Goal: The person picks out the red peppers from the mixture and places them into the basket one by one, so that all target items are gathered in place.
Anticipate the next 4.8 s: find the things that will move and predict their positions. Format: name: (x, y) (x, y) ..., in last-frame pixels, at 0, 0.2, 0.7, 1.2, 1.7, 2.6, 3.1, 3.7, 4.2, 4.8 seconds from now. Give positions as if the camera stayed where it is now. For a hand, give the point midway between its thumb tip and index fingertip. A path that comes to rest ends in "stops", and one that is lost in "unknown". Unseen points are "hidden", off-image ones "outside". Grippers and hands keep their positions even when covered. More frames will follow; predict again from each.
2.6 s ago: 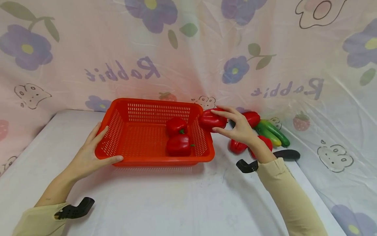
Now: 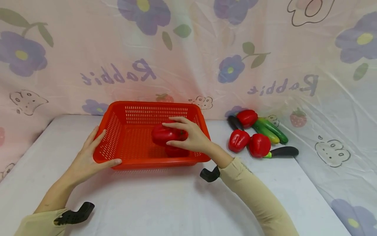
red bell pepper: (166, 134) (163, 136) (157, 140) (155, 143) (153, 146) stops
right hand: (166, 134) (163, 136) (156, 140) (154, 145) (153, 146) (161, 141) (166, 140) (176, 136) (184, 134) (194, 131)

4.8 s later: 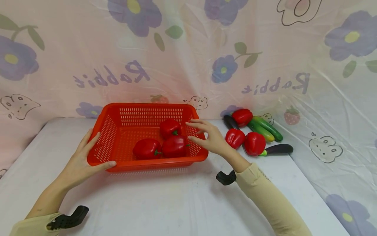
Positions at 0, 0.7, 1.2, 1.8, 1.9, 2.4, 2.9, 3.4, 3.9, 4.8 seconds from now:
right hand: (189, 131) (199, 131) (204, 132) (211, 133) (212, 134) (217, 136) (221, 138) (225, 139) (228, 140) (232, 141)

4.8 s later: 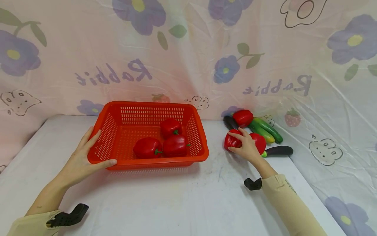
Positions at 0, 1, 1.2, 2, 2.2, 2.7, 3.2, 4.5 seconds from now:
red bell pepper: (234, 140) (232, 139) (231, 137) (229, 129) (228, 127) (224, 125) (221, 121) (205, 114)
right hand: (232, 142) (231, 141) (230, 139) (228, 130) (227, 129) (224, 127) (220, 124) (205, 117)

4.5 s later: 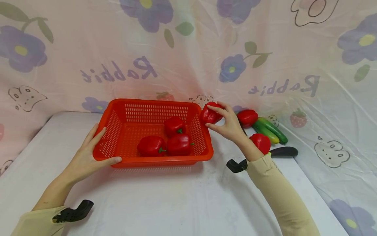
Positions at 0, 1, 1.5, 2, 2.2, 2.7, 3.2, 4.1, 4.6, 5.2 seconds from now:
red bell pepper: (211, 113) (199, 113) (193, 115) (185, 119) (182, 119) (175, 123) (172, 125) (164, 128) (134, 134) (134, 134)
right hand: (210, 116) (197, 115) (189, 117) (182, 119) (179, 120) (173, 124) (167, 127) (159, 130) (160, 130) (170, 129)

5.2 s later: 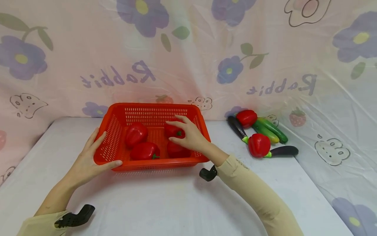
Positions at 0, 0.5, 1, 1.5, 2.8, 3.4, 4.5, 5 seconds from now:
right hand: (169, 131) (178, 130) (188, 128) (198, 128) (220, 132) (226, 134) (241, 137) (247, 138)

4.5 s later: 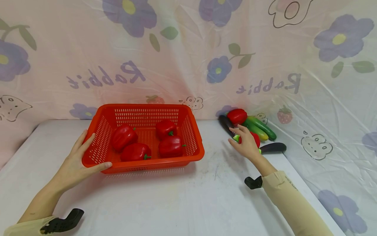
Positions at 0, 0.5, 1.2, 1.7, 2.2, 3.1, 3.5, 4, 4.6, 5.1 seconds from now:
red bell pepper: (251, 141) (251, 141) (251, 141) (247, 141) (247, 141) (245, 140) (241, 136) (237, 132) (232, 130) (228, 128)
right hand: (231, 135) (237, 136) (242, 139) (245, 139) (246, 142) (245, 140) (241, 136) (236, 132) (232, 130) (228, 128)

